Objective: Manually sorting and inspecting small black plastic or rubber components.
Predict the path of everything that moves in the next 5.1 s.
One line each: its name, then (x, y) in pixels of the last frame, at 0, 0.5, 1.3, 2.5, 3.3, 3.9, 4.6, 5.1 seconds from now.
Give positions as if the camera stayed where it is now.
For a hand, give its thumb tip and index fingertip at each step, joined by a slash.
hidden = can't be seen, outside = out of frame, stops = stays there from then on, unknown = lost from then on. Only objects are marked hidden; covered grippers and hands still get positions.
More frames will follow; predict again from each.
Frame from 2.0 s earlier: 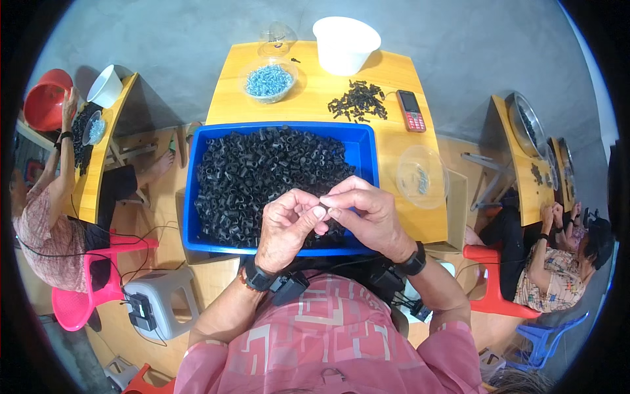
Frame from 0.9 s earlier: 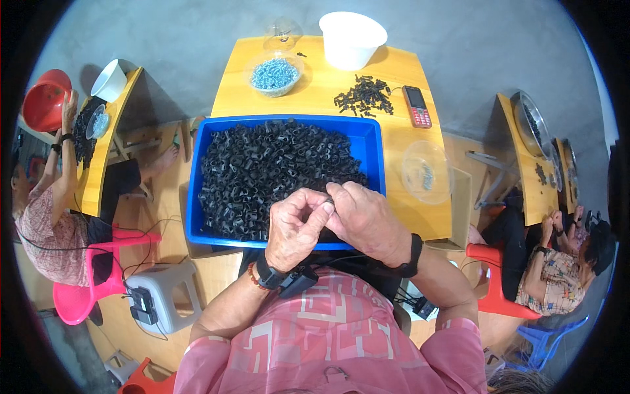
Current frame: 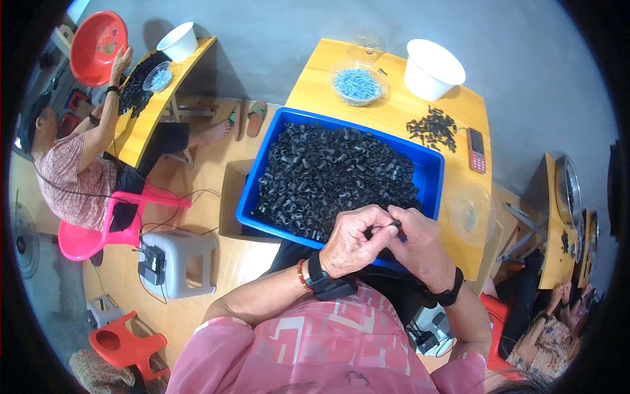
small black plastic clip: hidden hidden hidden hidden hidden (385, 231) (386, 217) (389, 219)
left hand: (390, 229)/(387, 230) (391, 225)/(389, 224) (187, 196)/(196, 196) (292, 199)/(291, 190) (345, 213)/(343, 204) (380, 228)/(378, 218) (380, 218)/(383, 210) (384, 222)/(383, 213)
right hand: (386, 234)/(393, 210) (385, 227)/(391, 206) (478, 211)/(478, 203) (453, 213)/(451, 207) (397, 205)/(397, 196) (387, 238)/(389, 230) (404, 220)/(399, 209) (406, 221)/(406, 206)

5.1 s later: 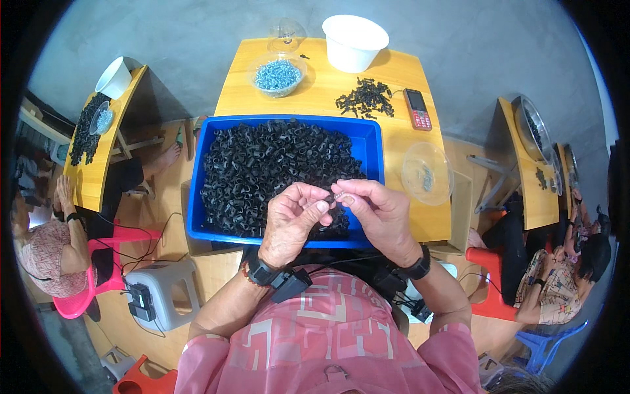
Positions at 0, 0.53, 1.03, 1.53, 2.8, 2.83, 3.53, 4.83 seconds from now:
small black plastic clip: (330, 199) (331, 200) (329, 199) (327, 201) (330, 207) (330, 206) (303, 184) (322, 194)
left hand: (325, 204)/(324, 195) (326, 204)/(327, 196) (324, 203)/(324, 195) (323, 202)/(323, 195) (328, 210)/(329, 203) (328, 209)/(328, 202) (305, 189)/(305, 180) (319, 198)/(321, 189)
right hand: (347, 197)/(342, 182) (343, 199)/(338, 187) (340, 204)/(333, 189) (340, 209)/(335, 196) (341, 210)/(341, 205) (341, 210)/(341, 206) (378, 175)/(373, 170) (331, 198)/(327, 186)

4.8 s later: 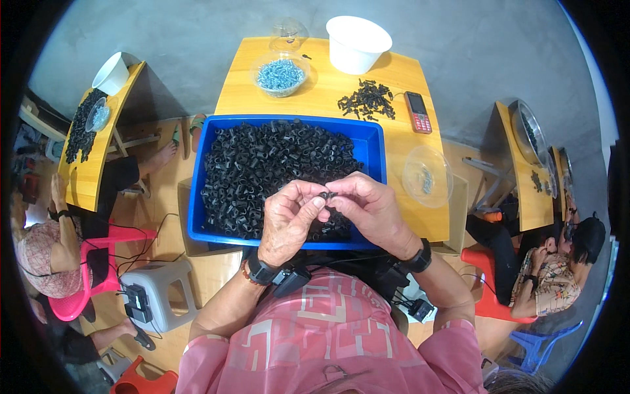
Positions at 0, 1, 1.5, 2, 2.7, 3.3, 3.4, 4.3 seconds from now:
left hand: (323, 199)/(325, 191) (324, 200)/(325, 192) (323, 201)/(322, 193) (324, 199)/(325, 194) (329, 204)/(331, 200) (327, 208)/(328, 208) (327, 207)/(326, 208) (229, 213)/(224, 212)
right hand: (335, 200)/(331, 187) (336, 192)/(332, 186) (333, 197)/(332, 189) (331, 196)/(329, 189) (329, 212)/(331, 187) (323, 216)/(330, 197) (323, 216)/(328, 196) (347, 242)/(344, 229)

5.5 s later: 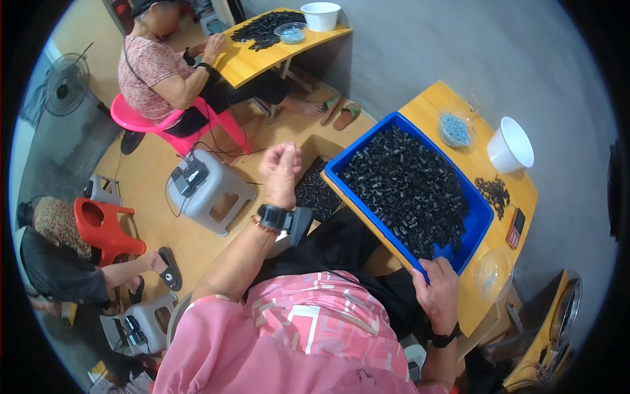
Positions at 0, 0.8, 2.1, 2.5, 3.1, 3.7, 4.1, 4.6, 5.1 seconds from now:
white plastic tub: (510, 146) (510, 146) (510, 146) (510, 146) (510, 146) (510, 146) (513, 154) (526, 141) (418, 159)
left hand: (295, 150)/(297, 147) (154, 348)/(191, 373) unknown
right hand: (416, 274)/(423, 265) (414, 275)/(423, 267) (410, 274)/(420, 274) (407, 276)/(417, 274) (444, 258)/(460, 236) (505, 175)/(526, 160) (518, 183)/(522, 174) (526, 169)/(527, 166) (444, 209)/(436, 201)

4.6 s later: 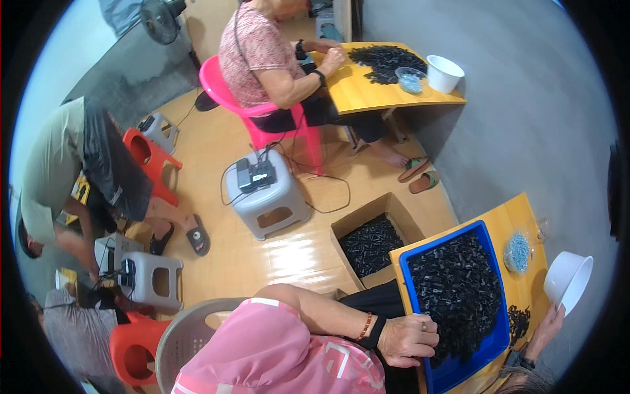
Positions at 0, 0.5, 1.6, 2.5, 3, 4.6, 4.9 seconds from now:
white plastic tub: (567, 282) (478, 286) (305, 200) (241, 165) (242, 164) hidden hidden
left hand: (416, 364)/(431, 352) (431, 318)/(427, 245) (283, 196)/(296, 204) (225, 172)/(235, 175) (218, 174)/(233, 173) (421, 381)/(430, 377) (411, 382)/(427, 378)
right hand: (554, 307)/(556, 304) (476, 332)/(476, 325) (408, 369)/(418, 361) (409, 368)/(416, 361) (410, 368)/(415, 362) (494, 380)/(507, 372) (521, 367)/(533, 359)

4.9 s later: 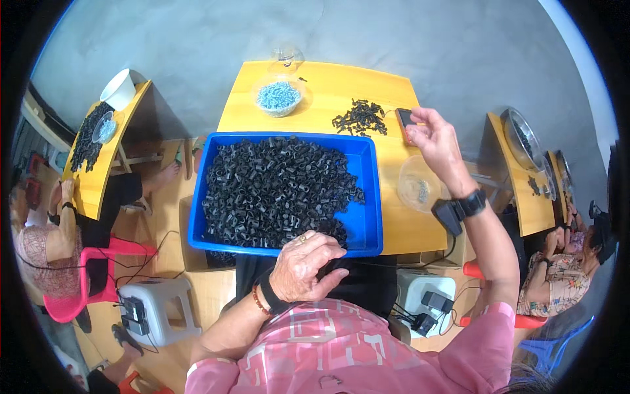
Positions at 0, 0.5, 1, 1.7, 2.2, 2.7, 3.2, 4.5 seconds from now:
left hand: (342, 270)/(341, 254) (337, 269)/(339, 250) (338, 266)/(330, 253) (337, 263)/(334, 250) (334, 262)/(333, 250) (334, 262)/(333, 250) (336, 262)/(333, 249) (332, 226)/(329, 217)
right hand: (413, 128)/(413, 110) (431, 146)/(430, 135) (409, 172)/(409, 168) (365, 192)/(362, 193) (364, 191)/(355, 191) (352, 204)/(346, 198) (348, 202)/(348, 199) (418, 175)/(416, 171)

